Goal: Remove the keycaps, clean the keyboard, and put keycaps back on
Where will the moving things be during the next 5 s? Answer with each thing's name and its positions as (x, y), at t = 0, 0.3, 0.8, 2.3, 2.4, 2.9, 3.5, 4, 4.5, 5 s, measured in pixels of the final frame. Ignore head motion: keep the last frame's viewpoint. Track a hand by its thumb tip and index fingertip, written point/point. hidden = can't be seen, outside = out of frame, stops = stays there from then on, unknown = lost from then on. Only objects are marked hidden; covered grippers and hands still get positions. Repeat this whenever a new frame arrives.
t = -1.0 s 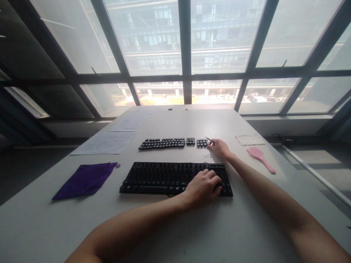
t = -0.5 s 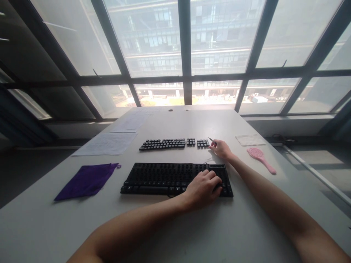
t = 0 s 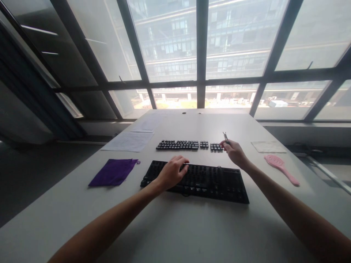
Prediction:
wire keycap puller: (227, 141) (203, 150) (161, 167) (162, 168) (162, 168) (162, 168) (162, 167) (162, 168) (161, 168) (158, 170)
left hand: (187, 166)/(189, 165) (145, 167)/(150, 165) (147, 191)/(149, 187) (155, 155)/(154, 154) (157, 154)/(156, 153) (157, 153)/(159, 150) (157, 152)/(158, 151) (157, 152)/(158, 151) (156, 151)/(157, 149) (148, 172)/(152, 170)
right hand: (224, 143)/(220, 146) (198, 152)/(194, 153) (157, 169)/(157, 172) (157, 168)/(158, 173) (158, 168)/(158, 172) (158, 168)/(158, 173) (158, 168)/(158, 173) (157, 168)/(157, 173) (156, 169)/(156, 172) (154, 174)/(152, 175)

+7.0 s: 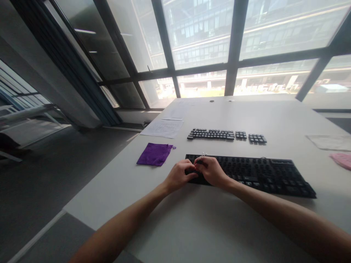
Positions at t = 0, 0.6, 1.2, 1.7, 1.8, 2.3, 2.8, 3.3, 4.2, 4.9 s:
wire keycap puller: (200, 161) (205, 155) (206, 153) (206, 153) (205, 153) (206, 154) (205, 154) (198, 163) (205, 155) (207, 152)
black keycap: hidden (198, 164) (194, 146) (196, 139) stops
left hand: (198, 175)/(198, 172) (197, 166)/(196, 162) (194, 147)/(196, 146) (196, 140)/(197, 139) (195, 139)/(196, 138) (195, 138)/(196, 137) (195, 145)/(198, 144) (197, 168)/(198, 171) (202, 167)/(201, 166) (195, 149)/(193, 147)
right hand: (195, 164)/(194, 167) (201, 152)/(202, 158) (202, 151)/(202, 157) (202, 152)/(202, 157) (202, 152)/(202, 157) (201, 152)/(202, 157) (200, 157)/(200, 160) (198, 167)/(198, 172) (202, 158)/(202, 163) (204, 151)/(204, 156)

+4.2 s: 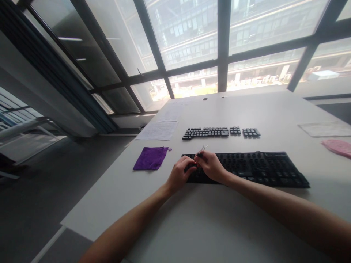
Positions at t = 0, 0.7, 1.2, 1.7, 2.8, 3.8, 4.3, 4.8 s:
wire keycap puller: (199, 156) (201, 152) (201, 152) (201, 152) (201, 152) (197, 167) (204, 160) (205, 156)
black keycap: hidden (186, 148) (188, 148) (192, 139) (191, 137) stops
left hand: (197, 168)/(196, 166) (189, 150)/(187, 148) (187, 148)/(189, 148) (193, 139)/(194, 139) (191, 138)/(193, 136) (196, 173)/(199, 172) (201, 177)/(202, 171) (201, 171)/(200, 163)
right hand: (196, 158)/(197, 163) (197, 151)/(198, 156) (197, 153)/(198, 158) (197, 153)/(198, 159) (197, 151)/(199, 158) (198, 171)/(197, 176) (200, 163)/(200, 166) (202, 157)/(202, 162)

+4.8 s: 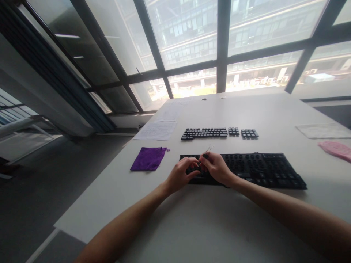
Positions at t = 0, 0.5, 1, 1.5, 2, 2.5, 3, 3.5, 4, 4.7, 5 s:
black keycap: (198, 167) (192, 147) (195, 141) (195, 138) (194, 137) stops
left hand: (199, 172)/(199, 163) (193, 150)/(192, 147) (195, 143)/(196, 142) (194, 139)/(196, 139) (194, 139)/(195, 137) (190, 140)/(193, 138) (189, 141)/(194, 137) (188, 140)/(193, 135) (193, 162)/(198, 161) (195, 167)/(199, 168) (195, 167)/(199, 169)
right hand: (200, 158)/(201, 163) (202, 153)/(203, 159) (201, 154)/(203, 160) (201, 154)/(203, 160) (201, 154)/(203, 160) (203, 155)/(203, 159) (201, 157)/(203, 162) (203, 156)/(203, 160) (202, 159)/(202, 162) (201, 163)/(202, 167) (201, 166)/(203, 171)

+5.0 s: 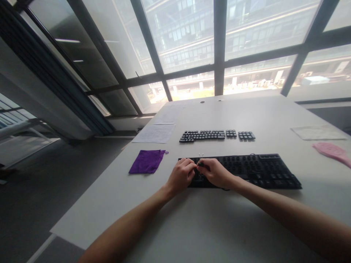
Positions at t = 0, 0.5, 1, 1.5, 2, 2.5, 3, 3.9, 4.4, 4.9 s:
wire keycap puller: (200, 164) (200, 166) (205, 157) (208, 155) (207, 155) (207, 155) (207, 155) (206, 161) (204, 169) (211, 161)
black keycap: hidden hidden hidden (202, 168) (195, 145) (196, 141) (195, 139) stops
left hand: (193, 169)/(197, 171) (202, 181)/(200, 177) (202, 173)/(201, 166) (203, 170)/(203, 168) (195, 145)/(196, 146) (196, 140)/(198, 141) (196, 140)/(198, 140) (200, 164)/(204, 165) (203, 179)/(206, 176) (209, 174)/(209, 171)
right hand: (198, 168)/(201, 173) (199, 170)/(198, 175) (202, 160)/(202, 165) (203, 154)/(205, 159) (204, 153)/(205, 158) (204, 153)/(205, 158) (203, 153)/(205, 158) (203, 163)/(205, 169) (204, 172)/(202, 176) (208, 163)/(206, 167)

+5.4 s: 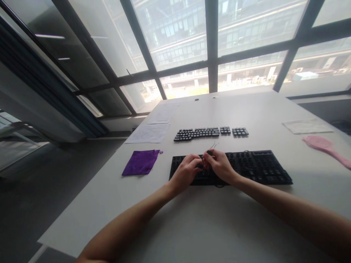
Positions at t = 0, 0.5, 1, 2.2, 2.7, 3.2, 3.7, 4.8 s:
wire keycap puller: (208, 154) (209, 153) (208, 154) (209, 157) (204, 161) (202, 169) (210, 160) (212, 156)
black keycap: (201, 166) (192, 143) (193, 139) (191, 139) (191, 139) (191, 139) (191, 139) hidden
black keycap: hidden hidden hidden hidden hidden hidden (205, 172) (195, 145)
left hand: (202, 168)/(204, 167) (192, 145)/(193, 145) (193, 140)/(194, 140) (200, 160)/(204, 161) (200, 164)/(203, 166) (199, 174)/(204, 175) (206, 177)/(207, 173) (196, 146)/(196, 144)
right hand: (204, 153)/(205, 159) (204, 151)/(206, 158) (204, 152)/(206, 158) (205, 159)/(207, 164) (202, 164)/(206, 171) (202, 172)/(202, 177) (206, 165)/(204, 169) (207, 155)/(210, 161)

